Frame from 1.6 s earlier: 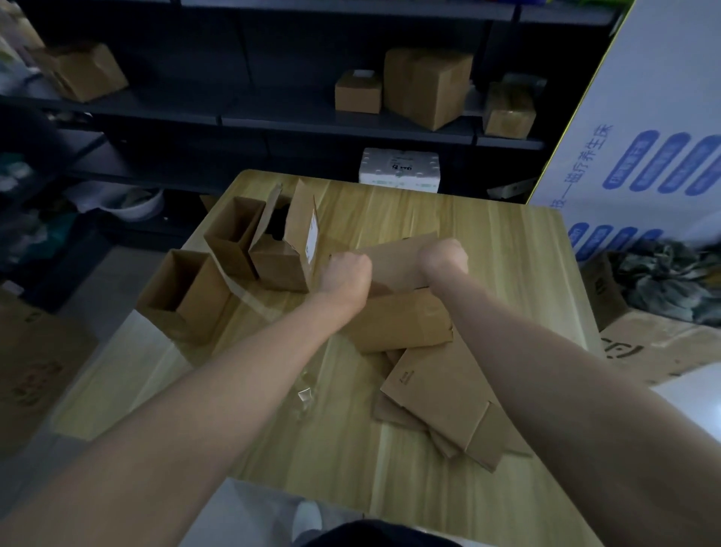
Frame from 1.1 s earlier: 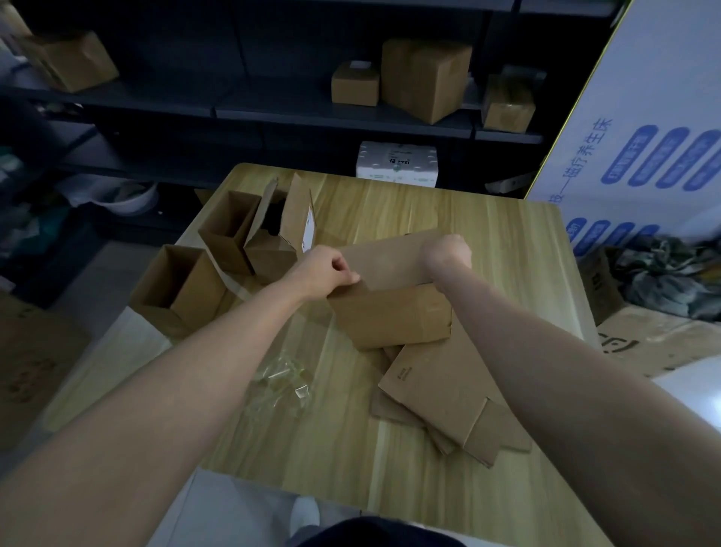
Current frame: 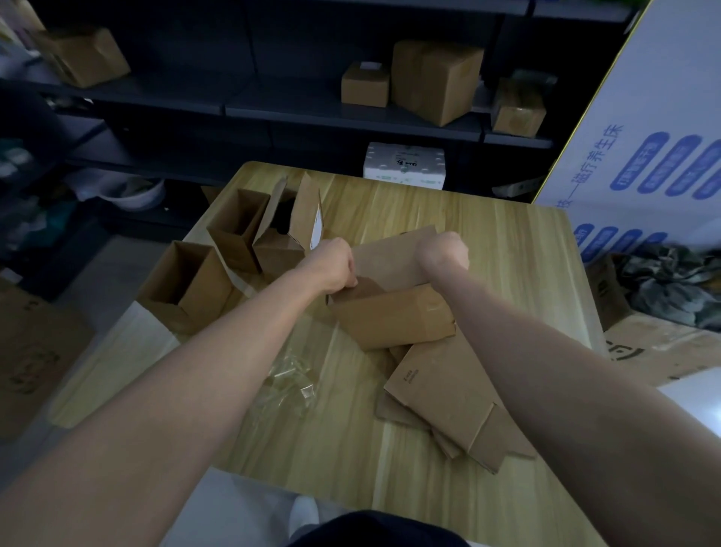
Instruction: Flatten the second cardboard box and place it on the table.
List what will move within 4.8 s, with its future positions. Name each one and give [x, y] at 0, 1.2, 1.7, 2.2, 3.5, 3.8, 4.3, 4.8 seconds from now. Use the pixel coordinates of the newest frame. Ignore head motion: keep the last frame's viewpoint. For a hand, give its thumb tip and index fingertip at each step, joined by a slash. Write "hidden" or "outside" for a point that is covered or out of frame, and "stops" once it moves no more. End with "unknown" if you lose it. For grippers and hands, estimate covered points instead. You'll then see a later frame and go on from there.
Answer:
left hand: [354, 281]/[351, 281] [367, 281]/[359, 281] [365, 284]/[362, 283] [351, 269]/[356, 252] [345, 270]/[347, 272] [355, 268]/[361, 262] [375, 283]/[366, 278] [359, 270]/[365, 276]

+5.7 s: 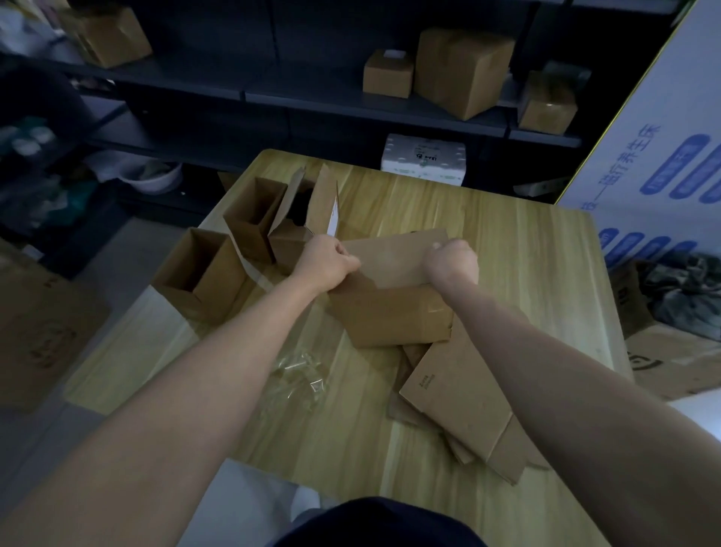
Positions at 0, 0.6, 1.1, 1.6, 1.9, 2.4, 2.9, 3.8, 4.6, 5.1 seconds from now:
plain brown cardboard box: [391, 290] [405, 285] [410, 299] [359, 282] [367, 306] [360, 319] [377, 269] [390, 273] [388, 314] [389, 313]
strip of clear packing tape: hidden [350, 250] [366, 228] [370, 221] [362, 253] [343, 278] [299, 250] [279, 325] hidden hidden
left hand: [356, 263]/[347, 270] [345, 247]/[343, 251] [375, 215]/[370, 220] [357, 204]/[375, 209] [352, 225]/[362, 232] [364, 245]/[359, 259] [271, 244]/[274, 243] [302, 282]/[291, 279] [361, 273]/[345, 270] [369, 266]/[323, 262]
right hand: [440, 244]/[443, 256] [460, 243]/[462, 256] [360, 284]/[384, 187] [395, 303]/[407, 215] [381, 312]/[394, 228] [369, 334]/[371, 251] [404, 290]/[400, 212] [417, 276]/[438, 221] [410, 280]/[414, 253] [422, 259]/[426, 271]

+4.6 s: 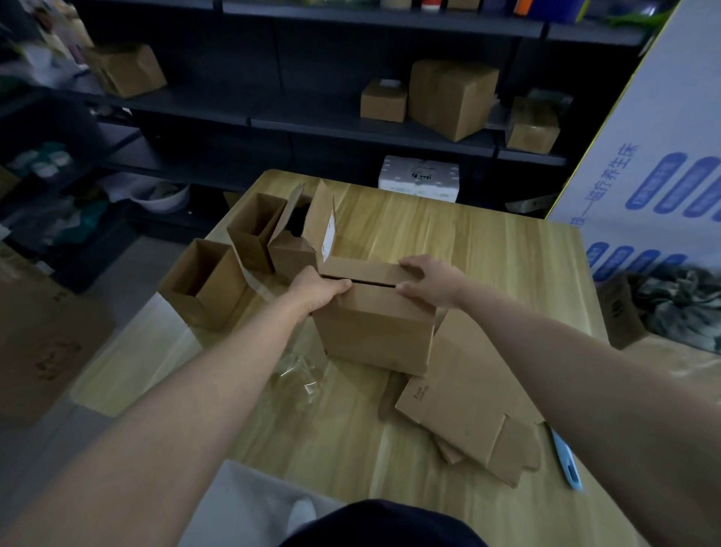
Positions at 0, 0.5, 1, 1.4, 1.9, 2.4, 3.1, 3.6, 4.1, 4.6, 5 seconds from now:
plain brown cardboard box: [376, 316] [377, 315] [374, 301] [373, 307] [374, 305] [375, 298] [356, 279] [386, 255] [428, 273] [453, 293] [462, 283]
left hand: [351, 277]/[337, 275] [358, 271]/[316, 268] [330, 277]/[332, 269] [332, 281]/[337, 258] [328, 282]/[339, 252] [317, 283]/[331, 259] [337, 280]/[310, 253] [326, 249]/[330, 245] [360, 247]/[367, 235] [359, 226]/[382, 237] [392, 265]/[397, 245]
right hand: [395, 283]/[400, 259] [407, 264]/[411, 275] [407, 240]/[409, 246] [388, 286]/[420, 270] [414, 284]/[421, 283] [429, 291]/[415, 272] [409, 271]/[396, 255] [439, 249]/[431, 218] [450, 251]/[472, 236] [495, 242]/[508, 264] [541, 216]/[514, 241]

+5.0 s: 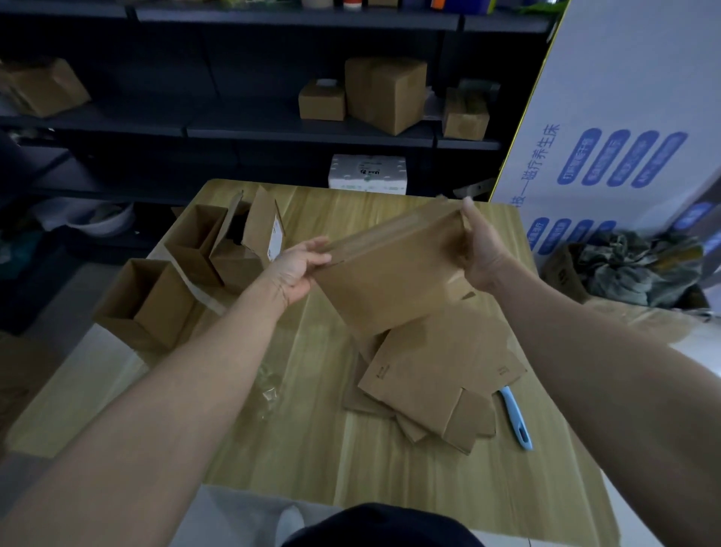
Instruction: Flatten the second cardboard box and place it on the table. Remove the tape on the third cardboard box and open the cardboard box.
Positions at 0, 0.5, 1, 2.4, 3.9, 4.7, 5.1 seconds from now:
plain brown cardboard box: [394, 271] [414, 308] [412, 316] [420, 369] stops
cardboard box with white label: [247, 239] [247, 239] [247, 239] [245, 240] [294, 243] [334, 286] [324, 298]
strip of clear packing tape: hidden hidden hidden hidden hidden [302, 269] [295, 282]
left hand: [330, 261]/[333, 241] [350, 341]/[366, 313] [376, 315]/[366, 316] [243, 282]/[248, 269] [262, 288]/[232, 201] [305, 297]/[302, 241] [287, 270]/[287, 269]
right hand: [459, 198]/[442, 225] [458, 268]/[477, 299] [463, 289]/[478, 299] [287, 249]/[293, 233] [316, 203]/[310, 198] [324, 300]/[317, 213] [310, 319]/[290, 236]

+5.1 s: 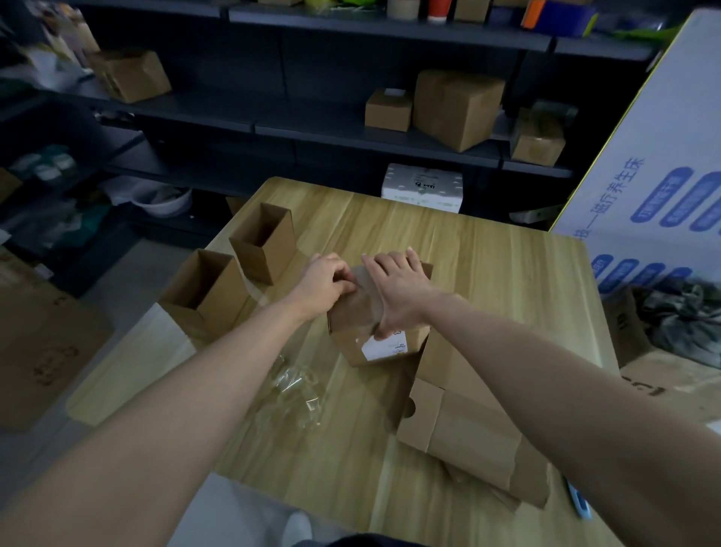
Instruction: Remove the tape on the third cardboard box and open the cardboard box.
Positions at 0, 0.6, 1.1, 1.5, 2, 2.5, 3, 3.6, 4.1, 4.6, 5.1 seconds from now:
cardboard box with white label: [377, 314] [374, 319] [376, 320] [363, 300] [328, 322] [340, 322] [338, 314] [325, 304] [340, 279] [350, 315] [366, 292]
strip of clear packing tape: [360, 298] [355, 302] [355, 302] [317, 278] [341, 272] [306, 294] [289, 291] [252, 296] [261, 314] [280, 360] [283, 378]
left hand: [354, 284]/[353, 283] [348, 288]/[349, 287] [338, 279]/[342, 286] [293, 260]/[297, 261] [338, 257]/[327, 242] [332, 258]/[327, 252] [286, 305]/[268, 307] [228, 296]/[228, 305] [247, 329]/[247, 326] [261, 384]/[272, 382] [261, 376]/[262, 372]
right hand: [371, 338]/[361, 250] [365, 337]/[362, 252] [368, 336]/[367, 252] [380, 325]/[383, 243] [354, 315]/[361, 255] [358, 353]/[349, 269] [325, 329]/[321, 260] [316, 322]/[308, 260] [340, 294]/[340, 222] [346, 332]/[340, 257] [363, 300]/[374, 232]

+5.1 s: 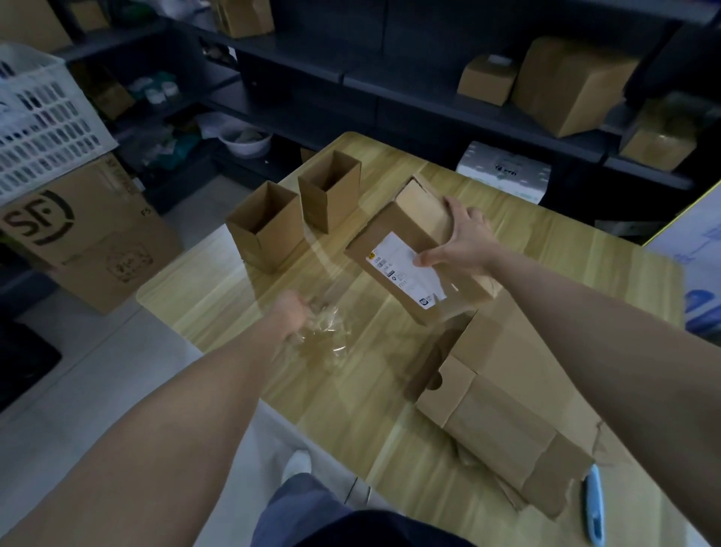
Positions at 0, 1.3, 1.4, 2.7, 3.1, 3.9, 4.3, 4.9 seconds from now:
cardboard box with white label: [419, 253] [421, 261] [419, 254] [392, 271] [401, 252] [440, 257] [448, 257] [472, 244]
left hand: [299, 312]/[301, 309] [405, 237]/[403, 243] [405, 230]/[397, 238] [379, 231]/[346, 220] [372, 217]/[335, 201] [415, 240]/[397, 192] [422, 207]/[408, 203] [420, 190]/[420, 209]
right hand: [415, 258]/[443, 194] [439, 268]/[464, 249] [451, 266]/[467, 260] [444, 259]/[452, 263] [463, 212]/[457, 225] [434, 194]/[435, 214] [443, 172]/[441, 195] [457, 186]/[487, 177]

